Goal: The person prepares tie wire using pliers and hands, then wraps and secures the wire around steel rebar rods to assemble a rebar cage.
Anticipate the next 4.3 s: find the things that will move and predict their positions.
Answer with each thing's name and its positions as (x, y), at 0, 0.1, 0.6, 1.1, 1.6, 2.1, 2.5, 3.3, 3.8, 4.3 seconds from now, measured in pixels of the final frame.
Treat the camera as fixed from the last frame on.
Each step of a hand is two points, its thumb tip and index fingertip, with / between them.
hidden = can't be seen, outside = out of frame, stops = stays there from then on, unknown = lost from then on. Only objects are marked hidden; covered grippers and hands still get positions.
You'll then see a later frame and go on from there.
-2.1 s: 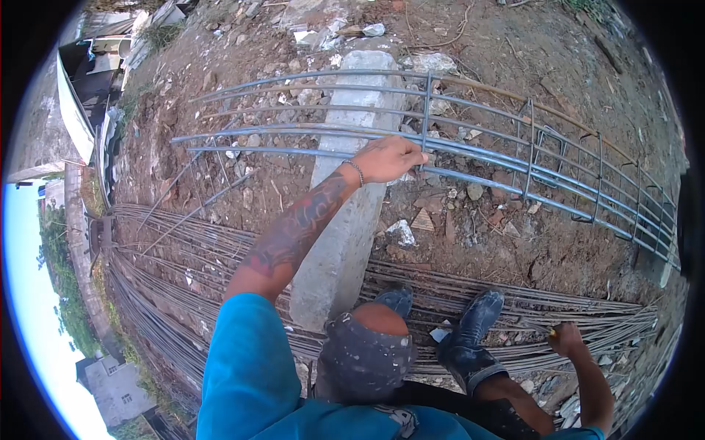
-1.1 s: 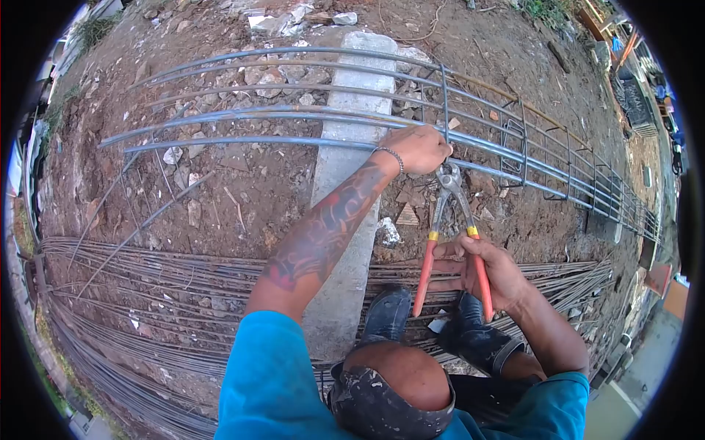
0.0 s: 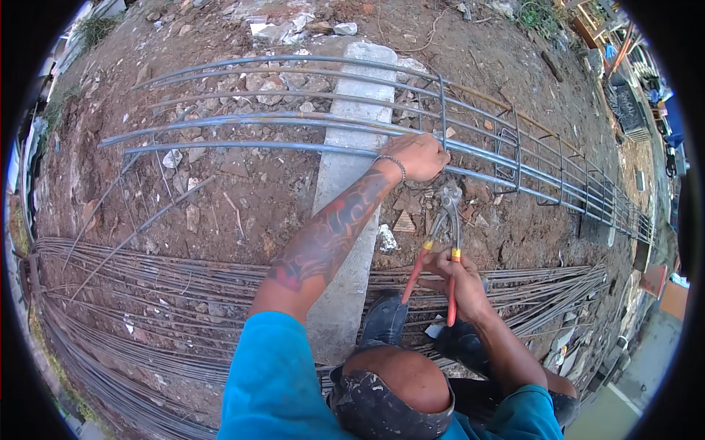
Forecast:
red-handled pliers: (443, 249) (434, 255) (438, 233) (441, 236) (459, 235) (464, 241) (452, 242) (434, 251) (456, 234) (455, 239)
left hand: (446, 155)/(428, 164) (446, 155)/(428, 164) (446, 155)/(431, 166) (444, 153)/(428, 161) (445, 159)/(431, 160) (461, 235)/(469, 223) (471, 235)/(500, 195) (489, 239)/(487, 230) (485, 216)/(462, 224) (465, 199)/(465, 213)
right hand: (441, 263)/(439, 265) (436, 266)/(435, 269) (453, 239)/(447, 252) (446, 239)/(436, 244) (449, 238)/(447, 251) (469, 254)/(483, 245) (449, 273)/(438, 265) (434, 274)/(422, 270) (448, 272)/(462, 259) (433, 293)/(444, 285)

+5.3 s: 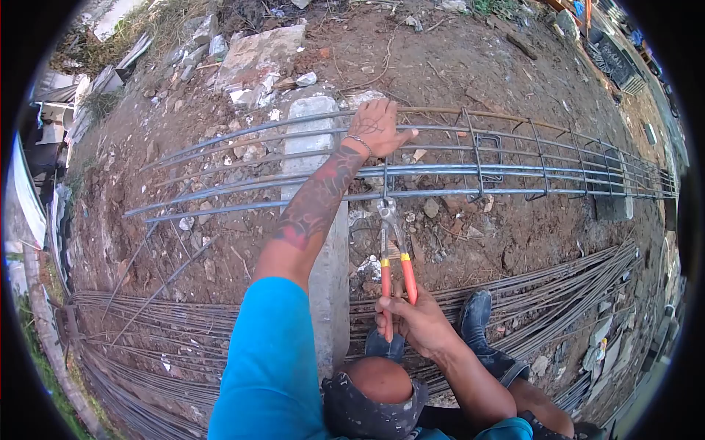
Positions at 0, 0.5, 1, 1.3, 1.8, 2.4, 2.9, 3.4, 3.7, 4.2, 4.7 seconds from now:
red-handled pliers: (394, 258) (393, 262) (395, 261) (393, 261) (392, 261) (395, 260) (418, 258) (401, 275) (390, 273) (396, 266) (394, 255)
left hand: (411, 131)/(394, 109) (404, 151)/(374, 153) (409, 151)/(397, 157) (410, 157)/(396, 159) (402, 160)/(391, 165) (408, 158)/(393, 166) (421, 279)/(446, 235) (408, 281)/(410, 272) (378, 290)/(431, 264) (398, 141)/(366, 103) (415, 152)/(396, 106)
right hand: (381, 300)/(386, 300) (382, 300)/(387, 300) (381, 301)/(381, 302) (380, 301)/(383, 301) (379, 301)/(383, 299) (382, 296)/(394, 289) (434, 282)/(438, 272) (400, 307)/(394, 300) (386, 301)/(379, 299) (389, 300)/(391, 311) (383, 280)/(392, 277)

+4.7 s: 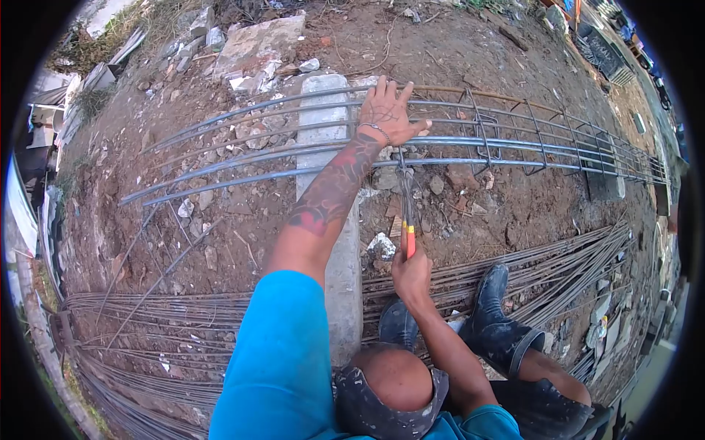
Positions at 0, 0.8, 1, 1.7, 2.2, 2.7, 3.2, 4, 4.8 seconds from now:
red-handled pliers: (409, 225) (442, 223) (438, 228) (427, 241) (417, 241) (441, 270) (427, 270) (444, 248) (354, 269)
left hand: (428, 124)/(408, 83) (438, 248)/(442, 225) (438, 232)/(438, 221) (431, 247)/(434, 238) (430, 264)/(448, 237) (392, 88)/(374, 74) (410, 95)/(393, 91) (432, 97)/(421, 78) (328, 199)/(330, 124)
right hand: (400, 251)/(407, 248) (456, 247)/(465, 241) (441, 266)/(444, 259) (434, 269)/(431, 270) (442, 268)/(455, 250) (444, 297)/(447, 284) (438, 294)/(436, 283) (445, 284)/(436, 275) (396, 297)/(412, 207)

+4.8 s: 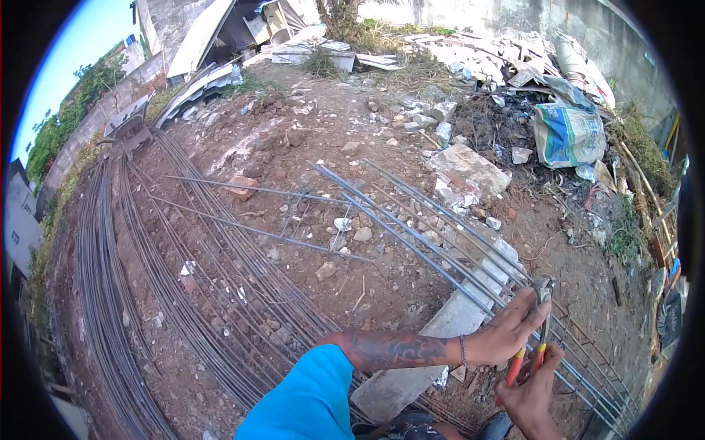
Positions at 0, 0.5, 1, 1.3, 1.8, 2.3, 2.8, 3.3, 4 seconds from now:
red-handled pliers: (532, 345) (513, 360) (454, 338) (452, 336) (503, 361) stops
thin tie wire: hidden hidden (487, 318) (546, 314) (568, 293) (570, 301) (580, 303) (563, 304) (573, 304)
left hand: (542, 317)/(541, 292) (484, 316)/(478, 308) (492, 324)/(483, 328) (553, 309)/(543, 306) (550, 277)/(561, 314) (578, 337)/(556, 292) (586, 356)/(578, 293) (572, 357)/(552, 315) (582, 319)/(573, 324)
right hand: (498, 384)/(537, 346) (517, 371)/(512, 363) (454, 336)/(452, 329) (455, 339)/(454, 332) (592, 261)/(577, 255) (579, 274)/(570, 272) (576, 266)/(571, 268) (564, 268)/(562, 268) (579, 249)/(574, 245)

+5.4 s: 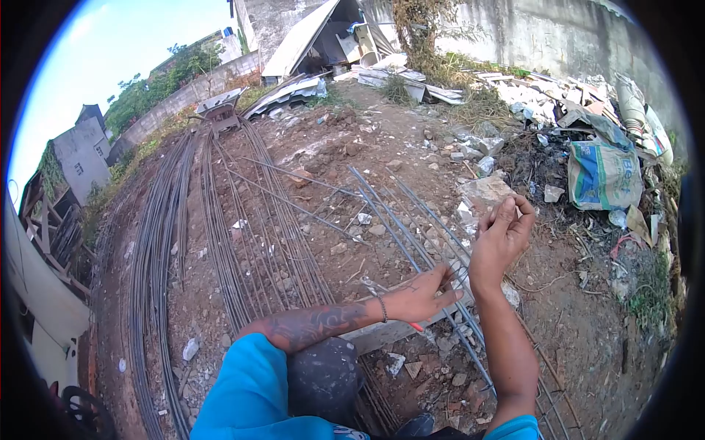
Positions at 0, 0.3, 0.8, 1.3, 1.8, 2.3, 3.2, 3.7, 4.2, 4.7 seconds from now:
thin tie wire: (467, 262) (460, 264) (445, 280) (451, 266) (460, 271) (472, 282) (601, 384) (530, 363) (508, 343) (499, 325)
left hand: (457, 292)/(444, 273) (451, 307)/(449, 271) (457, 316)/(461, 323) (457, 295)/(454, 289) (463, 278)/(459, 290) (461, 265)/(469, 301) (520, 287)/(525, 280) (505, 300)/(506, 299) (510, 291)/(506, 298) (509, 301)/(502, 302)
right hand: (508, 199)/(505, 197) (489, 203)/(486, 200) (443, 213)/(438, 216) (459, 211)/(457, 213) (482, 203)/(484, 204) (500, 207)/(500, 209) (618, 358)/(614, 355) (533, 349)/(535, 350) (509, 326)/(509, 328) (506, 307)/(504, 307)

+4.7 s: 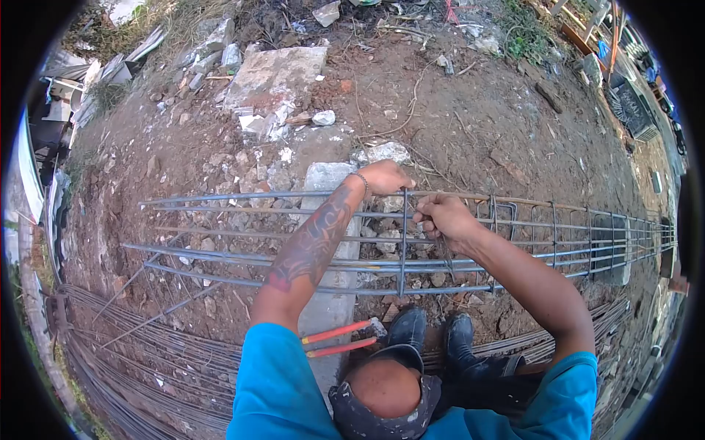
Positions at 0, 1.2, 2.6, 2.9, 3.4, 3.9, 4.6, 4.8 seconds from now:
thin tie wire: (436, 233) (421, 225) (400, 197) (397, 196) (397, 191) (398, 191) (402, 195) (413, 181)
left hand: (412, 185)/(402, 190) (404, 171)/(400, 179) (391, 201)/(386, 187) (388, 196)/(383, 192) (390, 183)/(391, 189) (390, 192)/(394, 185) stops
right hand: (421, 205)/(418, 206) (416, 216)/(418, 216) (398, 206)/(408, 210) (396, 198)/(403, 205) (394, 192)/(404, 201) (398, 197)/(406, 207) (415, 227)/(405, 220) (417, 184)/(421, 184)

